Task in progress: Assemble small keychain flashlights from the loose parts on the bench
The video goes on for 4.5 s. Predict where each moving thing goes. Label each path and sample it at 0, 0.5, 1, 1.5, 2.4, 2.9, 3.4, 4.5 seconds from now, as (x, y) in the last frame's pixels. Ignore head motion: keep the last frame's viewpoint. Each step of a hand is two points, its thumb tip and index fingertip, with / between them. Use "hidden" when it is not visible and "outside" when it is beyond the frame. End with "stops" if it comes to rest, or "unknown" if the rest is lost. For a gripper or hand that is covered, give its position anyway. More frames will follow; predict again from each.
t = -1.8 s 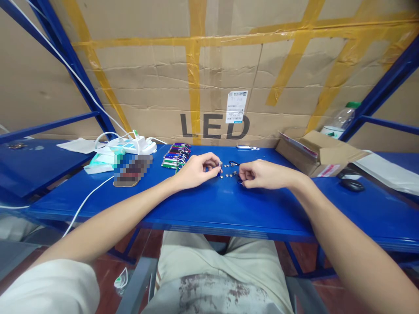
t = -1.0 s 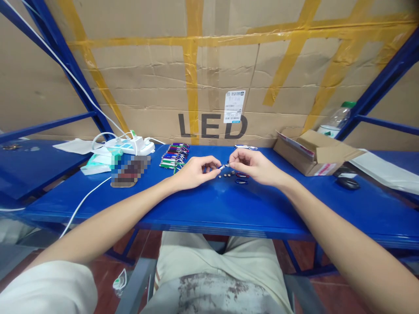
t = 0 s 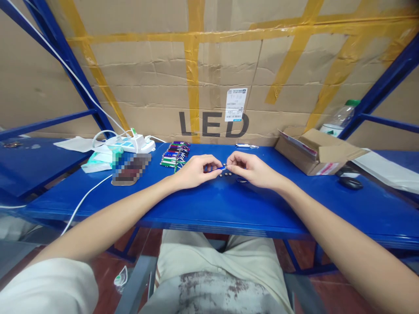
left hand: (223, 171)/(222, 170) (221, 173)/(222, 171) (221, 171)/(220, 169) (220, 171)/(220, 168) (218, 168)/(229, 166) (221, 168)/(225, 163) (220, 166)/(223, 162) (219, 171)/(225, 168)

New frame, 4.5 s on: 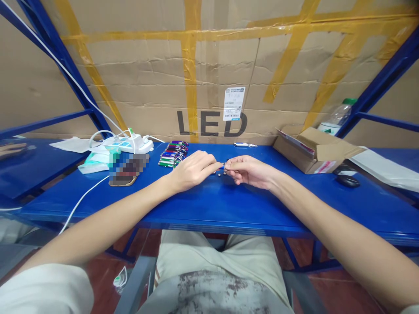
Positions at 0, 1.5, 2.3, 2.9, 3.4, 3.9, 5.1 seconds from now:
blue flashlight body: (218, 165) (214, 163) (211, 163) (209, 160) (206, 160) (208, 161) (212, 163)
blue end cap with key ring: (223, 165) (221, 164) (220, 163) (217, 160) (216, 159) (216, 159) (220, 162)
blue carabiner clip: (240, 180) (240, 180) (240, 180) (240, 180) (238, 178) (233, 164) (226, 159)
left hand: (217, 170)/(223, 167) (219, 166)/(220, 161) (219, 165)/(218, 163) (216, 160)/(215, 159) (216, 158)/(214, 158) (217, 159)/(214, 160) (220, 164)/(218, 165)
right hand: (222, 169)/(229, 172) (220, 160)/(225, 162) (219, 161)/(224, 165) (230, 176)/(235, 175) (238, 185)/(243, 183) (233, 168)/(237, 171) (227, 162)/(224, 163)

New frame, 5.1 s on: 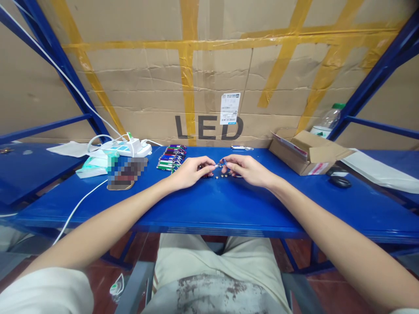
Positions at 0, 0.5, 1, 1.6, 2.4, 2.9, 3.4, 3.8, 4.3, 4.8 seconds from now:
blue flashlight body: (209, 166) (210, 166) (209, 168) (209, 168) (207, 168) (210, 184) stops
blue end cap with key ring: (217, 165) (218, 167) (218, 168) (218, 167) (217, 168) (219, 187) stops
blue carabiner clip: (223, 162) (223, 163) (223, 165) (222, 164) (223, 167) (226, 187) stops
left hand: (218, 167)/(216, 168) (217, 168)/(218, 170) (217, 170)/(218, 172) (216, 168)/(218, 170) (216, 171)/(216, 170) (218, 189)/(217, 189) (219, 187)/(214, 188) (209, 172)/(208, 170) stops
right hand: (225, 165)/(221, 166) (224, 167)/(221, 168) (222, 168)/(219, 168) (223, 168)/(218, 168) (225, 169)/(223, 167) (228, 190)/(236, 189) (228, 189)/(239, 189) (222, 174)/(223, 176) (219, 178)/(218, 180) (222, 179)/(224, 180)

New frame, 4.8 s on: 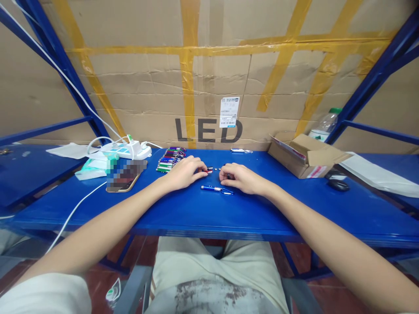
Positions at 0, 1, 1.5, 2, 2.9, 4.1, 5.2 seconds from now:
silver button battery: (221, 181) (221, 181) (221, 181) (221, 181) hidden (221, 171) (214, 172)
left hand: (208, 173)/(206, 173) (207, 174)/(206, 173) (208, 173)/(206, 173) (209, 171)/(208, 172) (209, 169)/(207, 168) (216, 175)/(214, 172) (219, 180)/(218, 178)
right hand: (221, 182)/(223, 183) (223, 182)/(226, 181) (225, 178)/(224, 178) (227, 180)/(228, 180) (221, 184)/(221, 183) (223, 174)/(222, 167) (217, 172)/(216, 159)

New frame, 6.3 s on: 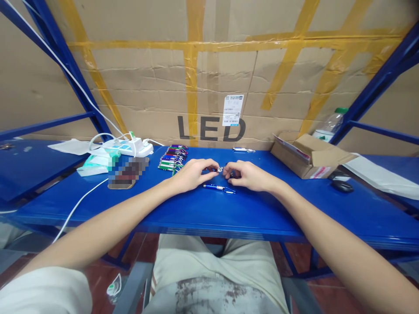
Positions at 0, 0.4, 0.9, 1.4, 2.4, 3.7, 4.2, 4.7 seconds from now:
silver button battery: (231, 180) (231, 180) (231, 180) (231, 180) (232, 180) (222, 170) (222, 170) hidden
right hand: (231, 181)/(224, 177) (230, 182)/(225, 179) (227, 170)/(226, 159) (223, 170)/(222, 160) (236, 181)/(228, 179) (224, 172)/(221, 161) (224, 171)/(222, 160) (232, 174)/(231, 176)

